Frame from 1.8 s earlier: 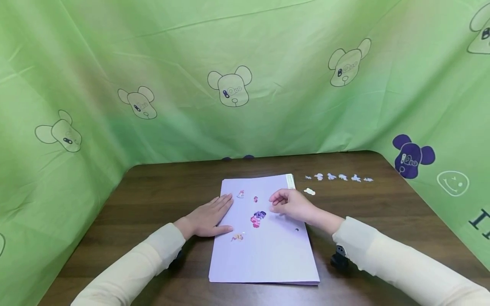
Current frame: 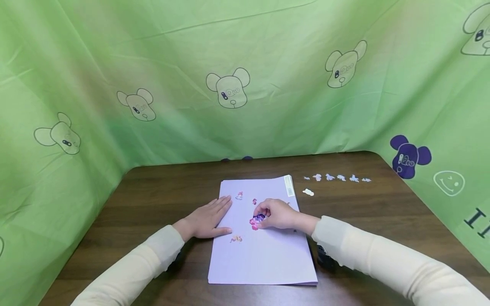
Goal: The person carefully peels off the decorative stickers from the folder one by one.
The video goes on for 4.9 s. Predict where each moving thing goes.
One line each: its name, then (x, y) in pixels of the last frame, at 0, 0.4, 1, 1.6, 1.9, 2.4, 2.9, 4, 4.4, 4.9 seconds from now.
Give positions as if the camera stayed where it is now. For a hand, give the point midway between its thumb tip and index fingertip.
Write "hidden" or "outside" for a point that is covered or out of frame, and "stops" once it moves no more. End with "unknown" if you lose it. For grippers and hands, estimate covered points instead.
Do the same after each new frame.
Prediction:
large pink and purple cartoon sticker: (257, 221) (257, 221) (257, 221) (258, 221) (258, 221) (255, 225) (256, 221) (256, 222) (256, 216) (261, 211)
right hand: (270, 221) (269, 220) (269, 220) (270, 222) (269, 222) (268, 220) (268, 219) (273, 216) (276, 213) (281, 210)

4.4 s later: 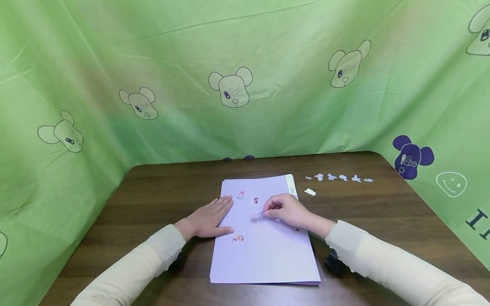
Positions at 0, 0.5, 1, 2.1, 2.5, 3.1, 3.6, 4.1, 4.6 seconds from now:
large pink and purple cartoon sticker: (258, 216) (263, 211) (272, 210) (311, 196) (323, 195) stops
right hand: (277, 213) (283, 210) (292, 207) (329, 191) (336, 189) (341, 189) stops

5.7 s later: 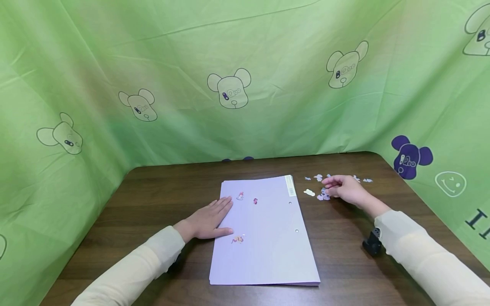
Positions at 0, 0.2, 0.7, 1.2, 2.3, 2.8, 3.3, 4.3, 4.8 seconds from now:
right hand: (336, 188) (330, 187) (309, 190) (282, 206) (257, 239) (255, 241) stops

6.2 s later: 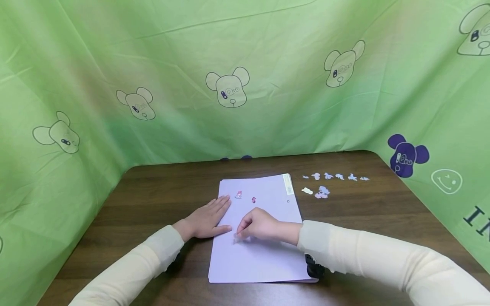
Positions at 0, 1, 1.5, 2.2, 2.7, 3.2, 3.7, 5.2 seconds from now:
orange and yellow cartoon sticker: (237, 238) (252, 213) (265, 206) (291, 194) (313, 191) (328, 188) (337, 189) (339, 193)
right hand: (250, 237) (267, 213) (280, 205) (306, 193) (326, 188) (341, 185) (350, 186) (353, 190)

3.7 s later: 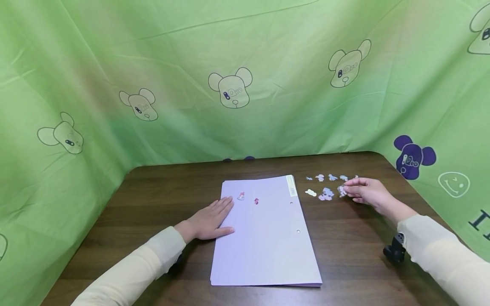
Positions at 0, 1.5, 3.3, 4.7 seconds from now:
right hand: (354, 188) (358, 192) (307, 182) (268, 200)

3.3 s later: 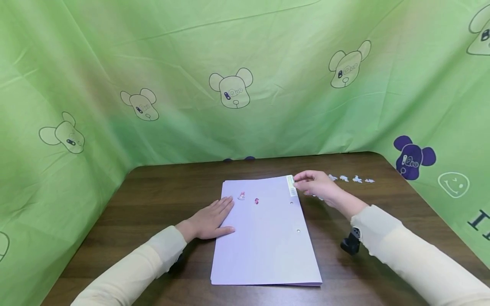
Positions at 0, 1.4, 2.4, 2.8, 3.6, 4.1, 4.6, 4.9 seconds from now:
right hand: (307, 182) (268, 200) (271, 203) (270, 203) (271, 204) (270, 203) (271, 199) (272, 198)

